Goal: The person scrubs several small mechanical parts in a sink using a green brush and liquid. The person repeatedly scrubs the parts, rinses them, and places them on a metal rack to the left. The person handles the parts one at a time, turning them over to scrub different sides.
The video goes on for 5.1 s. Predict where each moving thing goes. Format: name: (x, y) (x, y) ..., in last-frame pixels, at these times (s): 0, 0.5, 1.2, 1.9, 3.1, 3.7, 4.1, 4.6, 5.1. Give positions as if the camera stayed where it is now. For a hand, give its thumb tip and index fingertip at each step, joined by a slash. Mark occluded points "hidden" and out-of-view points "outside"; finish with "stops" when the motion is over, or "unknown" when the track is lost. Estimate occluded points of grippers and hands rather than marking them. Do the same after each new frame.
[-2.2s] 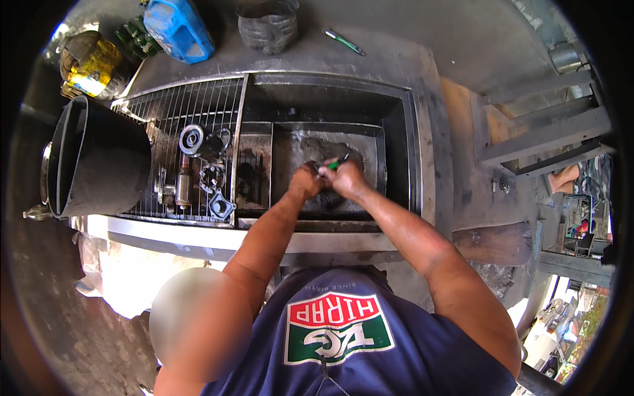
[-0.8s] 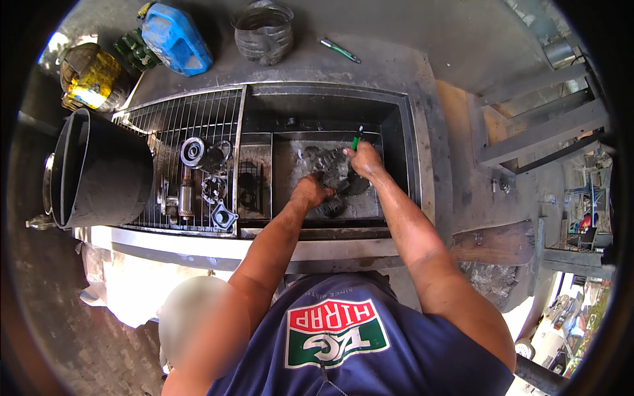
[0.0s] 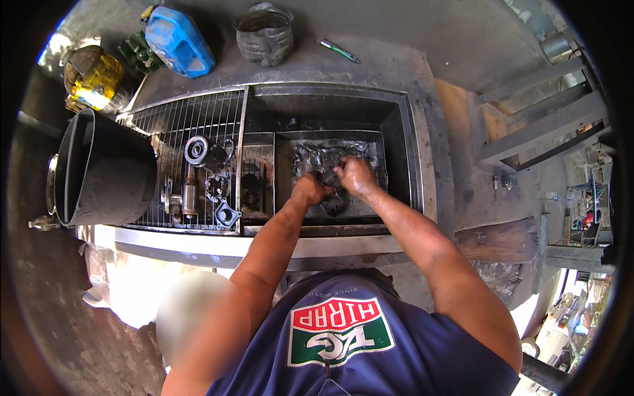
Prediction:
green-handled brush: (342, 164) (336, 162) (354, 155) (343, 153) (343, 148) (354, 152) (330, 162) (353, 164) (357, 143)
cast metal motor housing: (332, 192) (331, 195) (332, 191) (327, 190) (320, 186) (326, 186) (323, 187) (321, 186) (317, 186)
left hand: (333, 191)/(317, 176) (334, 191)/(309, 164) (332, 191)/(315, 169) (328, 192)/(316, 175) (320, 190)/(312, 164) (324, 189)/(315, 164) (322, 189)/(314, 167) (321, 189)/(315, 165) (322, 190)/(308, 164)
right hand: (334, 169)/(340, 168) (326, 167)/(334, 167) (336, 165)/(342, 168) (325, 163)/(336, 167) (334, 155)/(339, 160) (346, 159)/(347, 156) (324, 162)/(331, 161) (350, 157)/(353, 157) (347, 144)/(348, 142)

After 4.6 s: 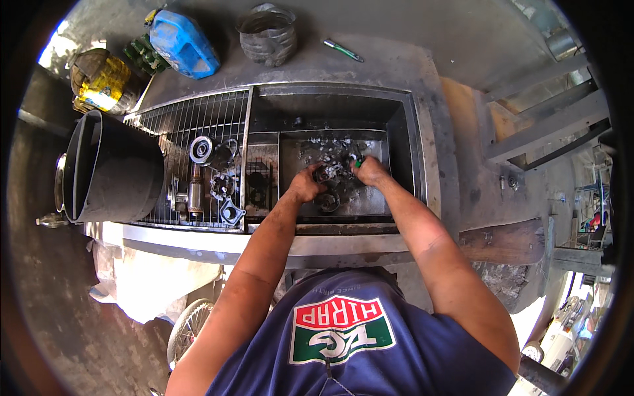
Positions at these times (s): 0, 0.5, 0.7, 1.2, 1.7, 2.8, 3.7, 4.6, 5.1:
green-handled brush: (359, 163) (362, 142) (356, 158) (349, 156) (336, 161) (334, 153) (347, 151) (351, 148) (345, 156)
left hand: (326, 188)/(320, 164) (326, 188)/(313, 163) (336, 186)/(314, 163) (322, 188)/(311, 173) (328, 190)/(312, 177) (329, 184)/(316, 160) (329, 186)/(317, 168) (322, 197)/(315, 171) (327, 190)/(312, 170)
right hand: (355, 156)/(358, 156) (351, 143)/(353, 141) (348, 161)/(353, 161) (338, 159)/(341, 164) (333, 166)/(337, 165) (336, 150)/(338, 152) (344, 153)/(348, 154) (341, 155)/(344, 157) (335, 161)/(334, 158)

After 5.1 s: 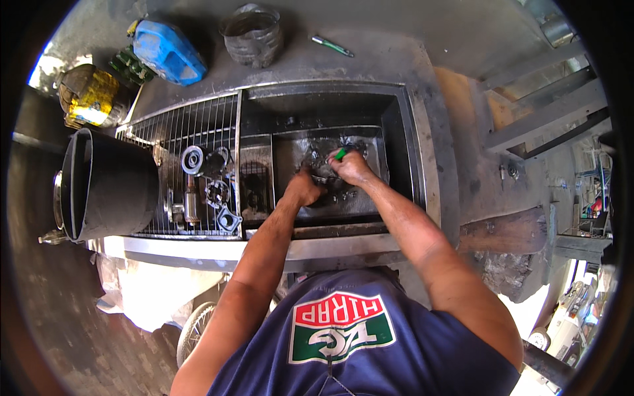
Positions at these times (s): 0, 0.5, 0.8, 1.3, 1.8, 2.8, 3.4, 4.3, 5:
green-handled brush: (340, 154) (339, 161) (338, 158) (352, 160) stops
cast metal motor housing: (325, 181) (318, 183) (315, 181) (314, 159) (318, 153) (163, 140) (162, 144) hidden hidden
small metal shaft: (501, 172) (501, 172) (501, 172) (501, 172) (501, 172) (501, 172) (501, 172) (501, 172) (484, 157)
left hand: (323, 189)/(308, 169) (324, 186)/(304, 173) (318, 181)/(304, 172) (293, 156)/(306, 158) (315, 172)/(296, 135) (183, 150)/(156, 141) (173, 150)/(145, 137) (493, 184)/(503, 180) (490, 161)/(487, 156)
right hand: (330, 160)/(329, 157) (330, 160)/(331, 158) (329, 160)/(329, 157) (371, 173)/(371, 170) (424, 205)/(424, 204) (412, 300)/(411, 301) (399, 323)/(399, 324) (387, 341)/(381, 342) (402, 346)/(395, 346)

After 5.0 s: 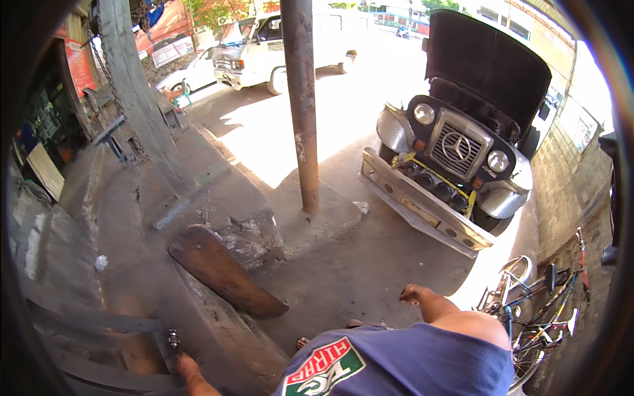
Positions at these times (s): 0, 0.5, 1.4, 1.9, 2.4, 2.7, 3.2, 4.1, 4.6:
small metal shaft: (198, 393) outside outside outside outside outside outside outside outside
left hand: (184, 356)/(183, 357) outside outside outside outside outside outside outside outside
right hand: (397, 300)/(401, 301) (403, 287)/(405, 285) (309, 370)/(308, 368) outside outside outside outside outside outside

